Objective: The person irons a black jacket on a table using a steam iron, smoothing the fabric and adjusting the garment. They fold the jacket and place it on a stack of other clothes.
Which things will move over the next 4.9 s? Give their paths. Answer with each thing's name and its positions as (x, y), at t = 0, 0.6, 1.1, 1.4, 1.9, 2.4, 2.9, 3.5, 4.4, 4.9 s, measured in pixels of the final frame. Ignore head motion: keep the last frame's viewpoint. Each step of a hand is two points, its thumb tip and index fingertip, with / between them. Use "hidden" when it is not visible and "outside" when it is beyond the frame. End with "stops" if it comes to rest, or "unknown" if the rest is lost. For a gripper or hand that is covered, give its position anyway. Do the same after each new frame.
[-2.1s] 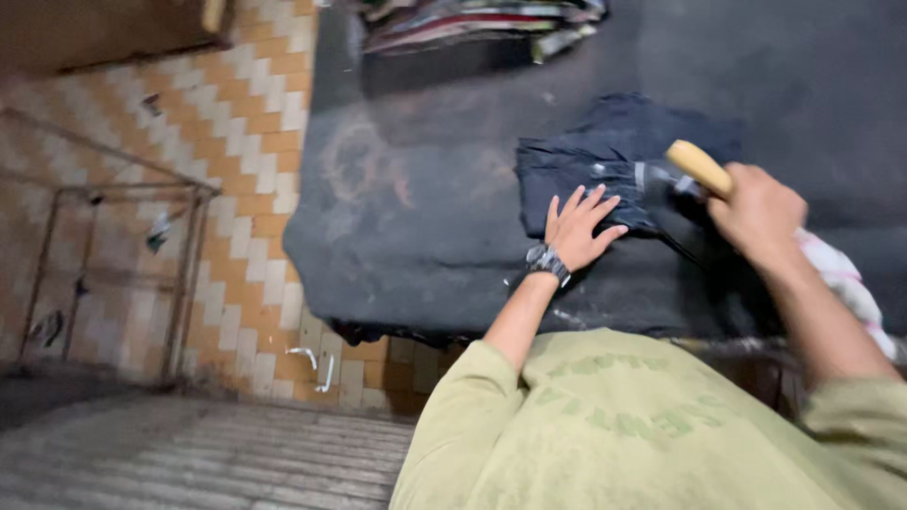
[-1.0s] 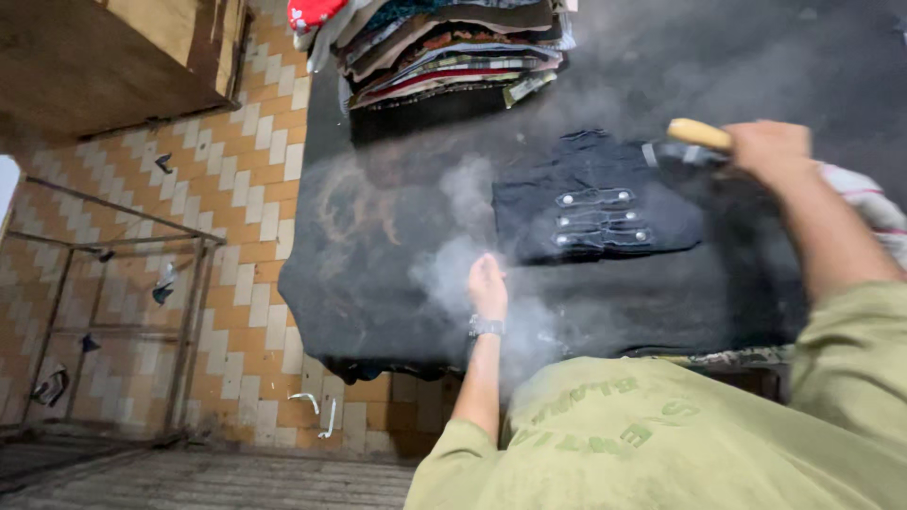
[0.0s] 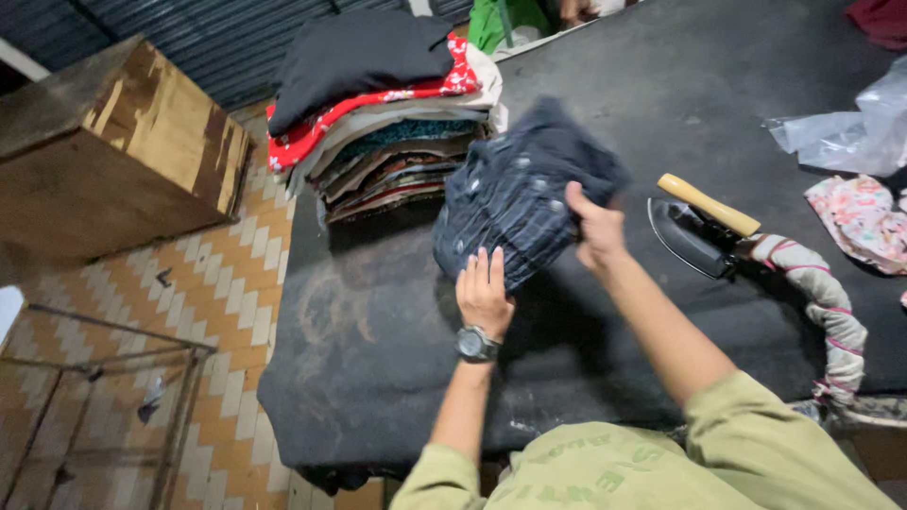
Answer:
steam iron with wooden handle: (701, 229) (701, 229) (690, 234) (678, 251) (577, 278) (569, 262) (563, 258) (546, 272) (481, 319) (535, 336)
dark jacket with silver buttons: (524, 198) (545, 301) (531, 313) stops
left hand: (502, 287)/(497, 252) (551, 335)/(541, 309) (553, 278)/(543, 270) (559, 271)/(549, 268) (534, 262)/(524, 258) (533, 303)/(530, 284) (539, 303)/(537, 276) (475, 372)/(459, 354) (419, 352)/(410, 328) (405, 356)/(408, 328)
right hand: (574, 189)/(576, 178) (582, 298)/(597, 274) (718, 240)/(735, 209) (684, 239)/(699, 231) (574, 272)/(589, 257) (567, 253)/(580, 239) (561, 242)/(577, 230) (548, 269)/(561, 245) (476, 323)/(477, 301) (535, 332)/(538, 310)

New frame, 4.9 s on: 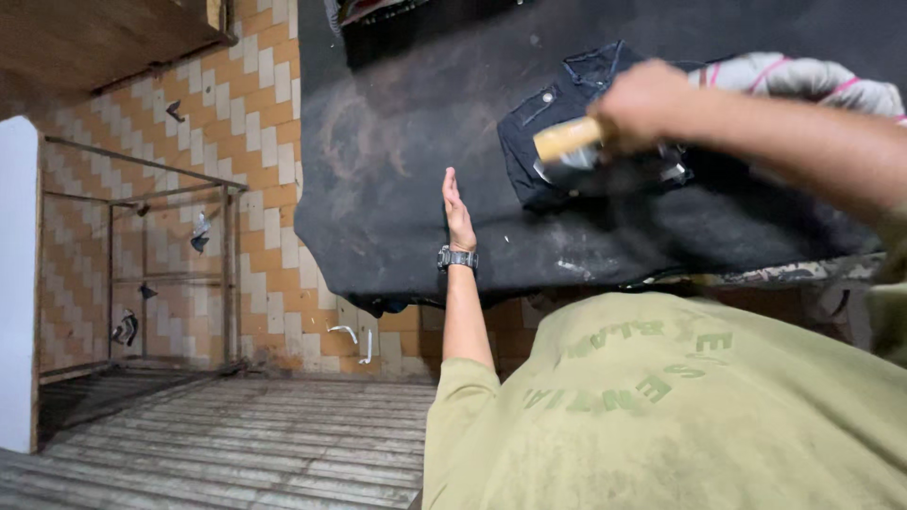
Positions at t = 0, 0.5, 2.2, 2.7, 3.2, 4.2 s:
steam iron with wooden handle: (602, 160) (742, 117) hidden outside stops
left hand: (445, 184)/(446, 153) (470, 179)/(464, 160) outside unknown
right hand: (602, 155)/(609, 127) (744, 142)/(773, 99) outside (775, 249)/(786, 247) (890, 357)/outside outside

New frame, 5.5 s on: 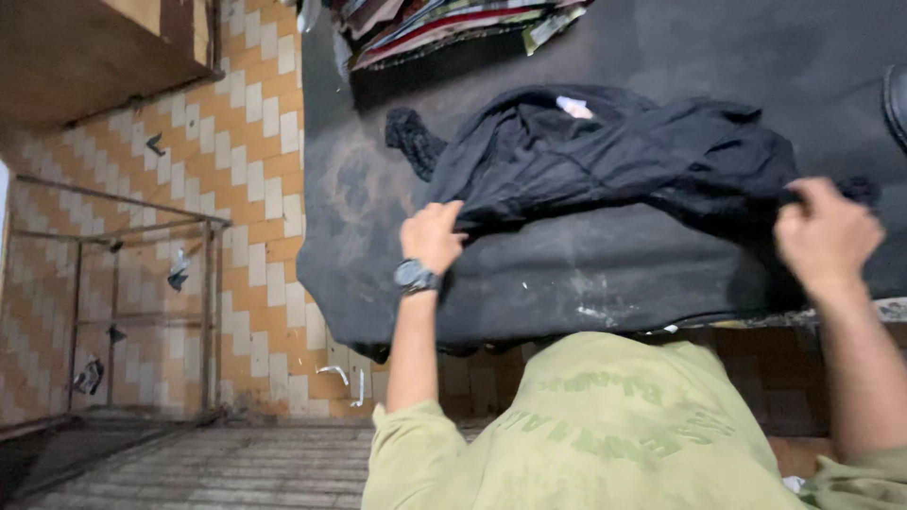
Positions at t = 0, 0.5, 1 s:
black garment with lace cuffs: (609, 159) (654, 160) (608, 231)
left hand: (460, 231)/(455, 205) (383, 126)/(390, 111) (436, 226)/(423, 216)

